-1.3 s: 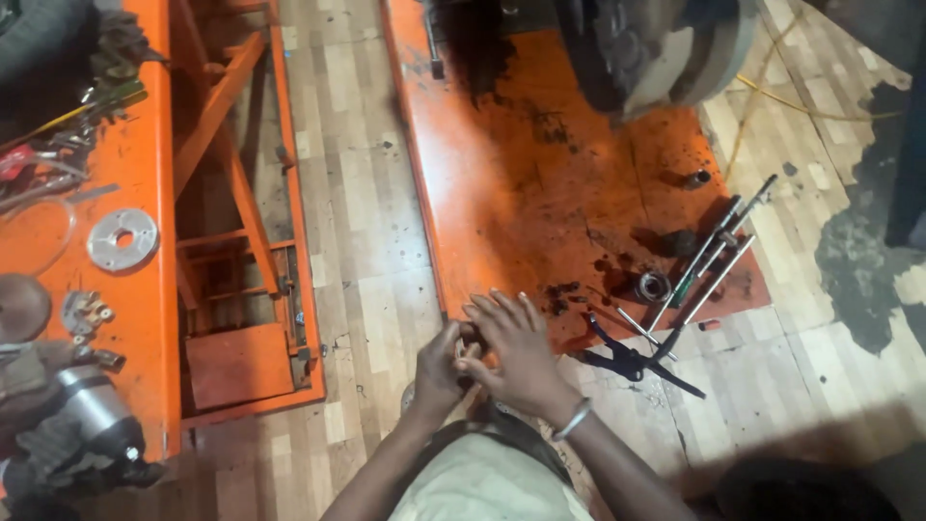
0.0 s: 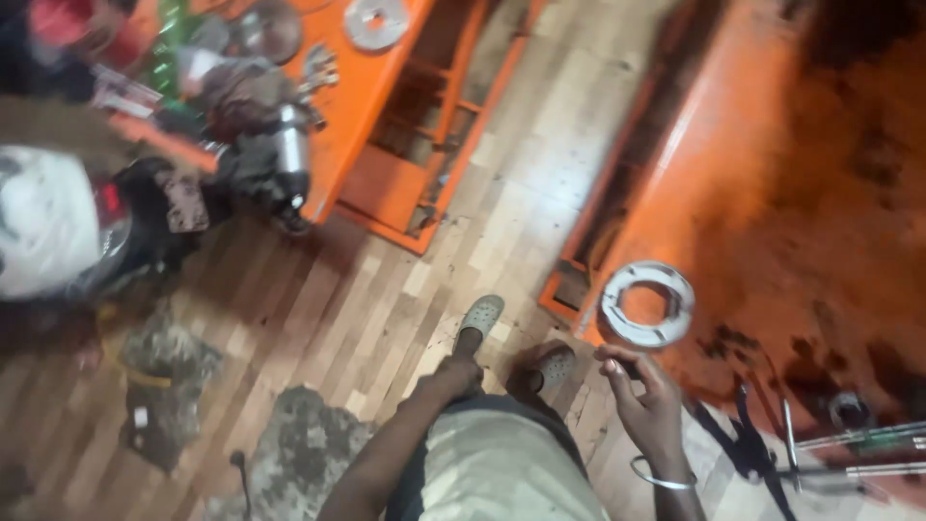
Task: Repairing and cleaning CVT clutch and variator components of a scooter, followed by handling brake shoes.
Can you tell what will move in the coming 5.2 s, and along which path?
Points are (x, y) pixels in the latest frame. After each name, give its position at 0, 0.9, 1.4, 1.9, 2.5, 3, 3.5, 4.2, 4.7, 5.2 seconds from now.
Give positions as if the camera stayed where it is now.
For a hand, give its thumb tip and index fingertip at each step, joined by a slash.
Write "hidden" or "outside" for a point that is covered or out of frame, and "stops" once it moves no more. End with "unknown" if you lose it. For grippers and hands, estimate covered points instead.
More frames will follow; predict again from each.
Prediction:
brown rag: (246, 94) (246, 94) (259, 118) (259, 36) (264, 22) (285, 59) stops
grey striped rag: (252, 171) (252, 171) (252, 171) (244, 185) (99, 259) (145, 232) (146, 98) (178, 125) (178, 125) hidden
small piece of sandpaper: hidden hidden hidden hidden hidden hidden (211, 86) (500, 319) (562, 300) (604, 343)
left hand: (477, 374)/(476, 362) (468, 377)/(473, 371) (344, 323)/(345, 328) (282, 213)/(246, 208) (132, 295)/(95, 288) (156, 260)/(151, 245) (193, 151)/(170, 124) (487, 313)/(488, 315) (555, 294)/(550, 304) (600, 328)/(601, 329)
right hand: (611, 361)/(607, 347) (525, 291)/(524, 273) (268, 138)/(250, 121) outside (227, 33)/(209, 15) (203, 107)/(207, 89) (212, 87)/(217, 82) (529, 370)/(549, 350) (534, 352)/(531, 348) (599, 391)/(619, 381)

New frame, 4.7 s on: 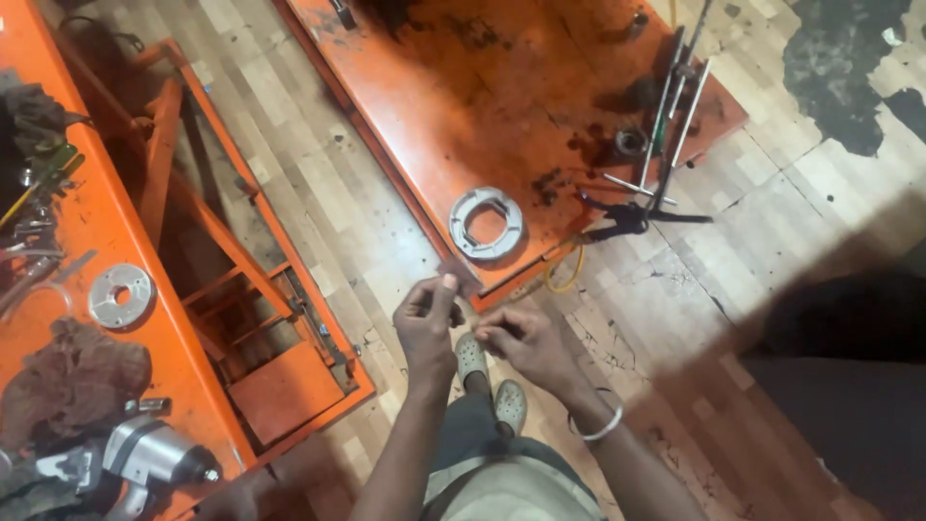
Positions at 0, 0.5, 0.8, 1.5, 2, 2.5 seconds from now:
ring-shaped brake shoe pair: (486, 224) (486, 224) (493, 215) (497, 286) (488, 249) (482, 247)
small piece of sandpaper: (459, 276) (519, 269) (591, 273) (554, 282) (522, 262) (521, 255)
left hand: (450, 278)/(456, 287) (506, 264)/(508, 264) (516, 265)/(508, 239) (476, 240)/(478, 271) (493, 271)/(456, 238) (525, 255)/(438, 234)
right hand: (488, 329)/(483, 329) (560, 300)/(563, 279) (591, 275)/(588, 266) (557, 281)/(553, 269) (522, 264)/(520, 258) (523, 243)/(516, 231)

